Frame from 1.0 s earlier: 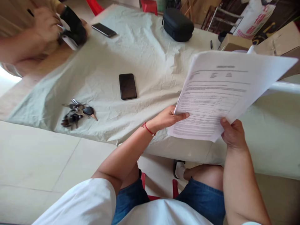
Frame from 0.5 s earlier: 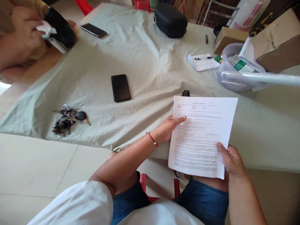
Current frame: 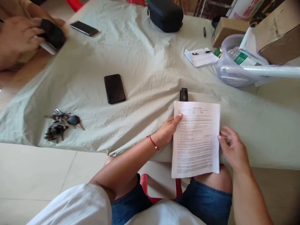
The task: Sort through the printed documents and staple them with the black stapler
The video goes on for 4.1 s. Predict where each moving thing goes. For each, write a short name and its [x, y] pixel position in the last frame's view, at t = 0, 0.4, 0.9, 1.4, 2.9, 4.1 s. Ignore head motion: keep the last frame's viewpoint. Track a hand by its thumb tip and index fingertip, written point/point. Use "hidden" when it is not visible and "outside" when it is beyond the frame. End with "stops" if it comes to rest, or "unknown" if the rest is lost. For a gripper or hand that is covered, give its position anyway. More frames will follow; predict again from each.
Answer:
stack of printed documents: [196, 139] [200, 142] [194, 142] [194, 145] [194, 145] [195, 143]
black stapler: [184, 96] [184, 96] [184, 96] [184, 96] [184, 96] [182, 102]
left hand: [183, 112]/[188, 120] [188, 113]/[194, 122] [179, 111]/[183, 119] [181, 112]/[186, 118] [180, 119]/[182, 120] [182, 123]/[179, 125]
right hand: [219, 136]/[223, 126] [196, 107]/[192, 103] [189, 108]/[188, 113] [184, 113]/[177, 109] [185, 109]/[189, 113] [171, 88]/[172, 84]

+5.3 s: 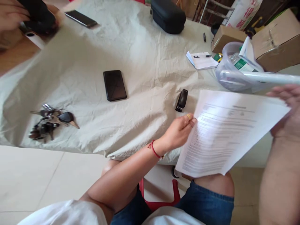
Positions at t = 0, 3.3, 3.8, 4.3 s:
stack of printed documents: [225, 131] [196, 114] [205, 108] [206, 108]
left hand: [198, 119]/[193, 127] [175, 109]/[172, 108] [171, 106]/[161, 100] [169, 109]/[165, 103]
right hand: [299, 91]/[257, 85] [205, 115]/[208, 109] [217, 111]/[221, 106] [218, 111]/[221, 107]

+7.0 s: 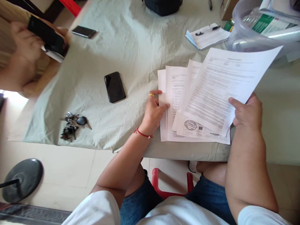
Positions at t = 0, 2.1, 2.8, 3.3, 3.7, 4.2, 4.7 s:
stack of printed documents: [209, 97] [208, 99] [193, 107] [213, 97] [206, 102] [213, 94] [210, 101]
right hand: [227, 99]/[236, 88] [222, 102]/[226, 98] unknown

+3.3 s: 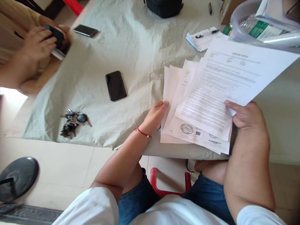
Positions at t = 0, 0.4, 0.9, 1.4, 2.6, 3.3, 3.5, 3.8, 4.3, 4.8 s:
stack of printed documents: [211, 97] [204, 102] [211, 95] [208, 101] [201, 103] [202, 107] [196, 109] [193, 113] [189, 203] [184, 215]
left hand: [172, 101]/[169, 106] [176, 103]/[175, 106] [173, 101]/[174, 103] [175, 101]/[175, 104] [174, 99]/[170, 103] [173, 98]/[174, 102] [183, 104]/[180, 102] [186, 113]/[184, 107] [164, 201]/[166, 178] [158, 223]/[162, 193]
right hand: [222, 104]/[230, 92] [220, 104]/[226, 92] [225, 101]/[232, 90] [216, 102]/[221, 94] [218, 101]/[222, 95] [227, 101]/[231, 100] [219, 100]/[222, 100] [217, 104]/[219, 100] [236, 197]/[202, 171] outside/[211, 197]

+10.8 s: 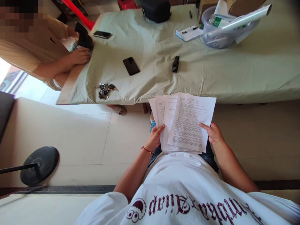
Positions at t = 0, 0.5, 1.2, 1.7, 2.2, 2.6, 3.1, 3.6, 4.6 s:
stack of printed documents: [185, 123] [185, 123] [186, 124] [192, 122] [194, 123] [194, 122] [194, 123] [194, 122] [187, 125]
right hand: [198, 123]/[198, 121] [198, 123]/[199, 121] [201, 124]/[201, 120] [214, 121]/[216, 118] [219, 120]/[224, 116] [217, 121]/[221, 117] [215, 121]/[219, 117] [213, 123]/[215, 118] [200, 125]/[201, 121]

